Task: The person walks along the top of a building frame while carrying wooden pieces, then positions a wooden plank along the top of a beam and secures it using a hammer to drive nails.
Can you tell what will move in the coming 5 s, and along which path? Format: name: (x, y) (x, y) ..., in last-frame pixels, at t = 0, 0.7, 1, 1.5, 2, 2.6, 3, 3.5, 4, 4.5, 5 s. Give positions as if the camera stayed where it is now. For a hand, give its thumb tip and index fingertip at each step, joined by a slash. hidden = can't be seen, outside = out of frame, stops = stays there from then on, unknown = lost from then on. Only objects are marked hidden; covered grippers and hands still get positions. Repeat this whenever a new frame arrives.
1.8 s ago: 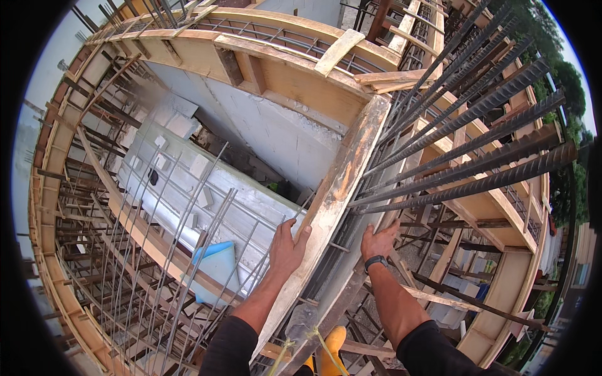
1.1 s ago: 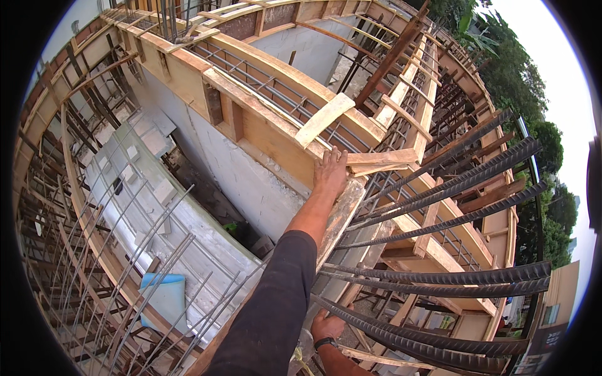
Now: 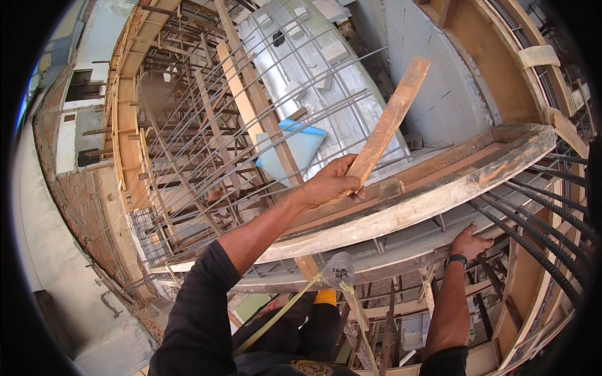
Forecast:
short wooden plank: (388, 127) (341, 162) (345, 163) (342, 165) (337, 168) (350, 181) (347, 189) (348, 184) (345, 190) (348, 187) (378, 236)
wooden-handled hammer: (489, 233) (489, 233) (489, 233) (489, 233) (489, 233) (489, 233) (432, 261) (346, 334) (339, 311) (329, 316) (330, 315)
left hand: (359, 184)/(363, 167) (323, 209)/(317, 197) (324, 207)/(318, 194) (322, 211)/(317, 197) (314, 202)/(310, 191) (320, 194)/(319, 187) (328, 196)/(329, 188) (334, 191)/(335, 187) (322, 198)/(324, 192) (323, 194)/(325, 188) (324, 202)/(336, 197)
right hand: (475, 223)/(493, 240) (475, 220)/(493, 237) (479, 216)/(493, 236) (480, 219)/(492, 237) (472, 214)/(489, 228) (441, 230)/(461, 241) (427, 247)/(445, 254) (347, 311)/(368, 310) (332, 289)/(344, 291) (323, 290)/(334, 292) (331, 289)/(340, 290)

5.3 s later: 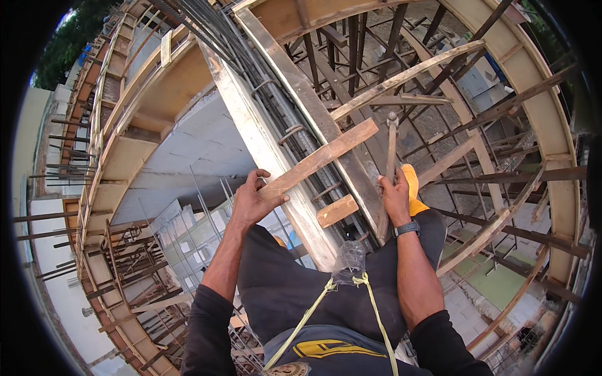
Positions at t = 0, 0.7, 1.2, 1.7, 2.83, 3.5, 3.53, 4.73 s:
short wooden plank: (318, 159) (309, 158) (309, 157) (312, 154) (308, 154) (314, 153) (316, 149) (283, 117)
wooden-handled hammer: (389, 169) (391, 185) (390, 188) (389, 190) (390, 189) (384, 188) (387, 187) (380, 186)
left hand: (283, 195)/(269, 182) (266, 197)/(251, 179) (264, 199)/(248, 178) (268, 194)/(257, 173) (255, 180)/(257, 186) (287, 196)/(274, 172) (283, 190)/(271, 166) (273, 171)/(262, 150)
right hand: (379, 176)/(383, 169) (385, 176)/(384, 178) (383, 177)/(378, 178) (382, 176)/(376, 177) (382, 176)/(377, 177) (377, 177)/(373, 179) (376, 177)/(372, 179) (369, 176)/(365, 180)

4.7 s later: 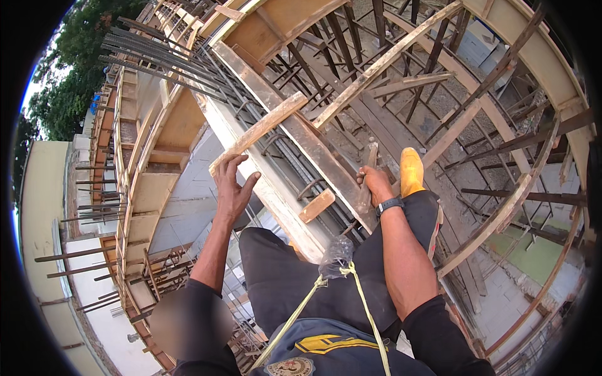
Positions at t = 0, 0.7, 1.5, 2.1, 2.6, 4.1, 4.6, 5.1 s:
wooden-handled hammer: (368, 175) (350, 155) (345, 150) (349, 154) (364, 173) (290, 106) (297, 110) (303, 113)
left hand: (258, 179)/(246, 163) (326, 272)/(338, 257) (322, 268)/(330, 259) (323, 280)/(333, 267) (261, 175)/(267, 181) (285, 108)/(282, 106) (286, 107)/(283, 106) (284, 113)/(278, 107)
right hand: (361, 167)/(358, 172) (338, 153)/(347, 160) (331, 147)/(341, 154) (338, 149)/(346, 157) (358, 167)/(360, 174) (301, 138)/(312, 126) (309, 132)/(321, 124) (314, 135)/(331, 133)

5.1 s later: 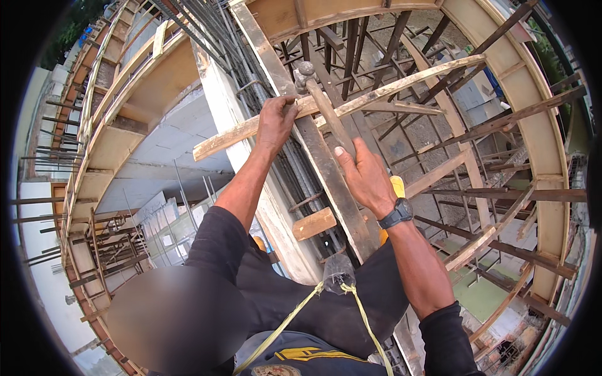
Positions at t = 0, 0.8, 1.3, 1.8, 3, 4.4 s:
short wooden plank: (257, 125) (270, 118) stops
wooden-handled hammer: (332, 120) (343, 136) (326, 135) (347, 139) (331, 99) (287, 102)
left hand: (300, 108)/(293, 99) (242, 143)/(224, 136) stops
right hand: (339, 150)/(352, 151) (348, 163)/(361, 164) (336, 155)/(351, 157) (347, 131)/(343, 147) (338, 128)/(353, 129) (302, 148)/(320, 136)

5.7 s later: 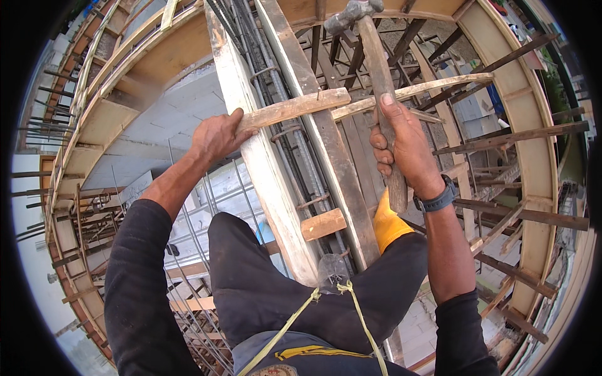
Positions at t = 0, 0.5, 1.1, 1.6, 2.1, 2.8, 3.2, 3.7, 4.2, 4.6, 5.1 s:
short wooden plank: (287, 110) (286, 111) (287, 113) (286, 113) (286, 112) (286, 111) (289, 111) (284, 111) (286, 113) (274, 112) (274, 111)
wooden-handled hammer: (382, 94) (354, 95) (384, 125) (373, 105) (378, 74) (347, 125) (358, 122) (411, 86) (355, 127) (371, 158) (364, 158)
left hand: (253, 131)/(235, 123) (250, 133)/(231, 125) (253, 133)/(234, 125) (251, 132)/(232, 124) (252, 134)/(233, 126) (253, 133)/(234, 125) (261, 130)/(242, 124) (258, 132)/(240, 123) (257, 133)/(240, 123) (243, 135)/(224, 127) (246, 136)/(220, 131)
right hand: (385, 98)/(375, 117) (373, 107)/(374, 116) (389, 108)/(380, 133) (375, 111)/(386, 127) (382, 116)/(387, 126) (357, 142)/(369, 142) (363, 126)/(371, 146) (417, 96)/(399, 118) (370, 138)/(370, 156) (364, 173)/(369, 170) (359, 176)/(363, 177)

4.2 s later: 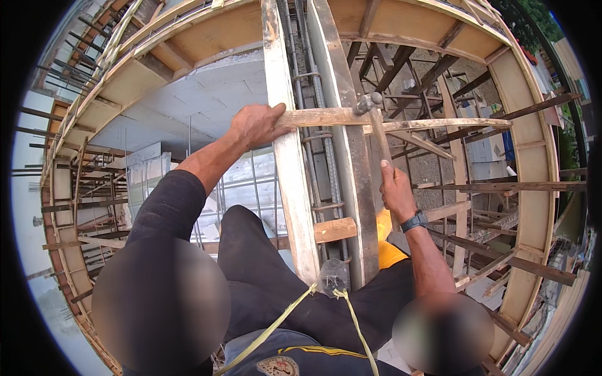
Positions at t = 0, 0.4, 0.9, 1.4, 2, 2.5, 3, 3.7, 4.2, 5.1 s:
wooden-handled hammer: (382, 146) (386, 178) (381, 176) (449, 197) (399, 207) (389, 209) (396, 235) (426, 238) (397, 245) (396, 248)
left hand: (288, 130)/(274, 117) (275, 128)/(257, 116) (277, 130)/(251, 119) (279, 132)/(250, 122) (279, 133)/(255, 121) (333, 153)/(337, 137) (368, 160)/(357, 160) (370, 160)/(356, 157) (374, 159)/(362, 157) (318, 243)/(322, 223)
right hand: (394, 159)/(389, 176) (377, 190)/(381, 188) (373, 192)/(375, 194) (454, 189)/(446, 193) (395, 207)/(392, 215) (384, 214)/(384, 216) (397, 238)/(388, 246) (428, 239)/(421, 250) (392, 249)/(387, 255) (387, 249)/(384, 247)

